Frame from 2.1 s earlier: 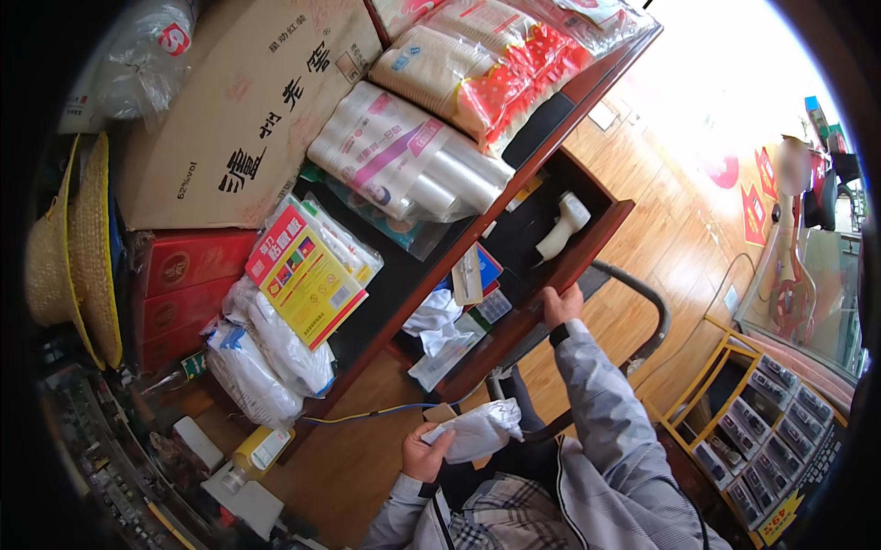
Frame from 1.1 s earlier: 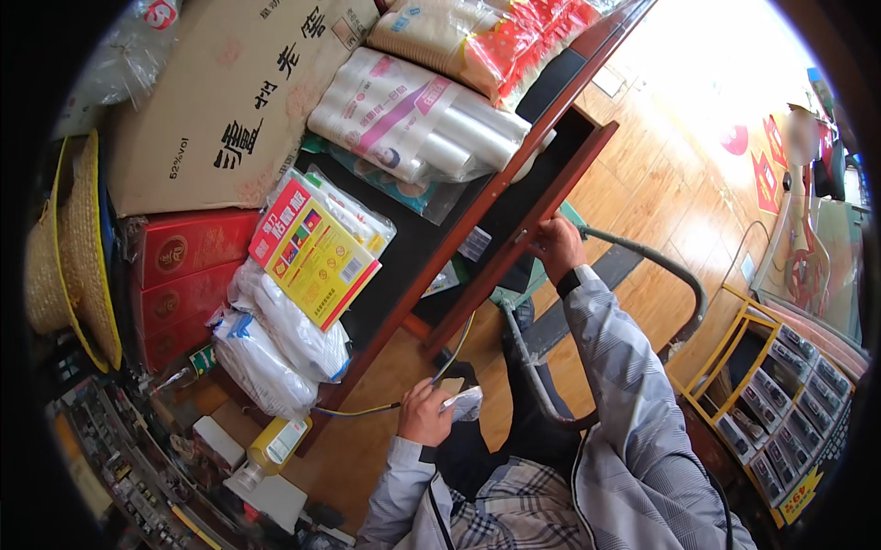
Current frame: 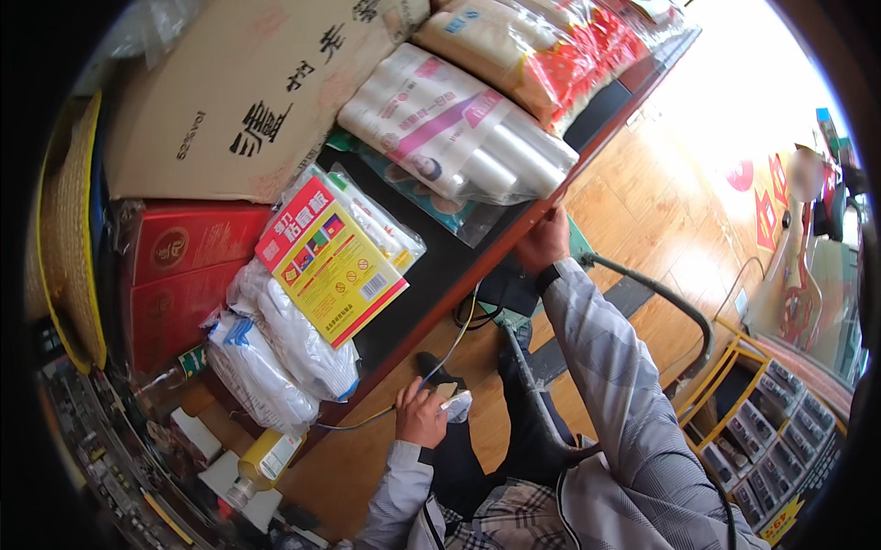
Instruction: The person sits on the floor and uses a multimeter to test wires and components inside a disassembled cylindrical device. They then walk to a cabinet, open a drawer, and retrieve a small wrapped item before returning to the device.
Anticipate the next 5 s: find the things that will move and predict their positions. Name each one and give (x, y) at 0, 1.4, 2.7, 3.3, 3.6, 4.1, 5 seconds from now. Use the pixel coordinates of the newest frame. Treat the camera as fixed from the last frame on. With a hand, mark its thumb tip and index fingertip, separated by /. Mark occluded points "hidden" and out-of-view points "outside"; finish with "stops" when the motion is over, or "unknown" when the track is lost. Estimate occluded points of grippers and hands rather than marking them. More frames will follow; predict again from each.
white foil packet: (457, 407) (430, 468) (316, 509) (227, 479) (198, 459) (159, 424) (111, 352)
small brown cardboard piece: (445, 392) (395, 469) (307, 521) hidden hidden hidden (105, 368)
green hand cart with black loop handle: (599, 344) (528, 273) (451, 326) hidden hidden hidden hidden
left hand: (444, 408)/(444, 400) (413, 478)/(410, 469) (313, 526)/(311, 517) (221, 494)/(225, 489) (193, 472)/(197, 468) (155, 432)/(158, 429) (106, 372)/(104, 364)
right hand: (547, 197)/(532, 187) (602, 226)/(610, 223) (438, 395)/(443, 387) (215, 479)/(218, 473) (190, 465)/(192, 460) (151, 428)/(151, 424) (105, 356)/(105, 351)

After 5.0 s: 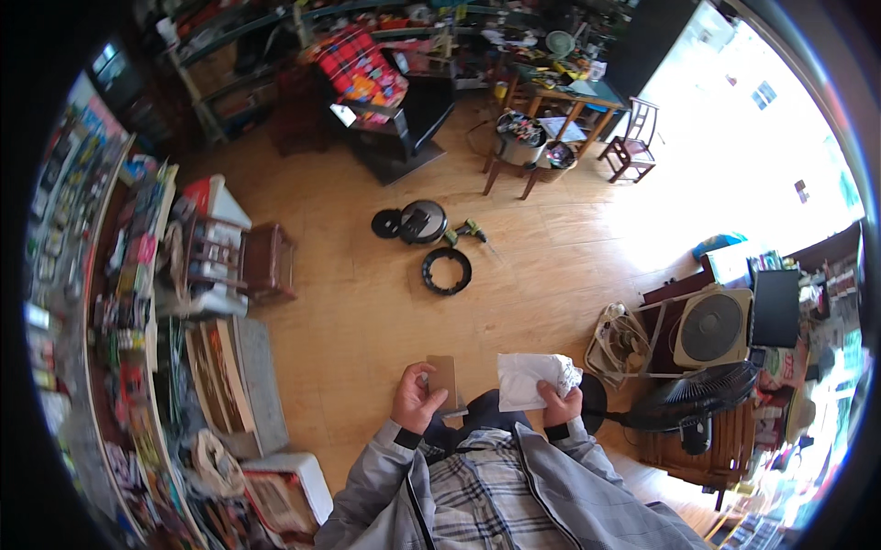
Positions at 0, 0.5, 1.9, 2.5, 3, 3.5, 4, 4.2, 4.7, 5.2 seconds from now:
white foil packet: (534, 381) (526, 327) (567, 175) (541, 96) (528, 54) stops
small brown cardboard piece: (442, 381) (437, 304) (517, 120) (501, 73) (515, 72) (545, 73) stops
small clear plastic bag: (453, 410) hidden (511, 147) (509, 113) (507, 91) (527, 83) (523, 81) (521, 80) (521, 82) (524, 89)
left hand: (444, 392)/(433, 364) (434, 323)/(436, 306) (512, 138)/(515, 136) (495, 87)/(498, 92) (510, 86)/(510, 90) (532, 83)/(533, 87) (524, 80)/(528, 83) stops
right hand: (542, 385)/(542, 372) (532, 326)/(534, 316) (571, 172)/(570, 165) (541, 88)/(544, 87) (527, 64)/(535, 65) (541, 85)/(536, 88) (543, 91)/(539, 93) (542, 94)/(539, 97) (545, 92)/(545, 95) (527, 91)/(524, 93)

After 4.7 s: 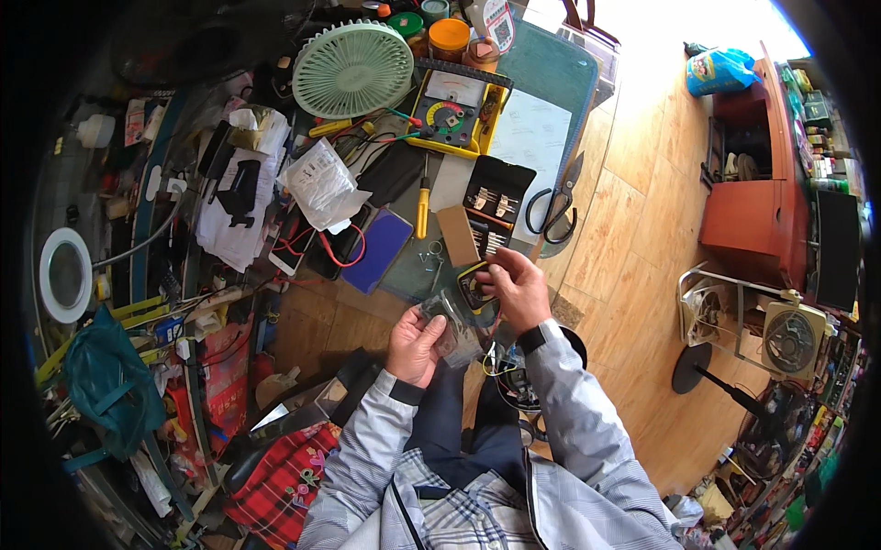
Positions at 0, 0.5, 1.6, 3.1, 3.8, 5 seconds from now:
small clear plastic bag: (452, 327) (490, 353) (548, 432) (488, 434) (475, 451) (474, 451)
left hand: (440, 317)/(440, 304) (476, 347)/(470, 334) (346, 452)/(347, 448) (342, 383)/(341, 378) (469, 448)/(472, 445) (462, 455)/(470, 459)
right hand: (494, 262)/(492, 252) (509, 368)/(506, 371) (567, 442)/(558, 441) (513, 440)/(504, 438) (479, 459)/(480, 454) (475, 460)/(471, 458)

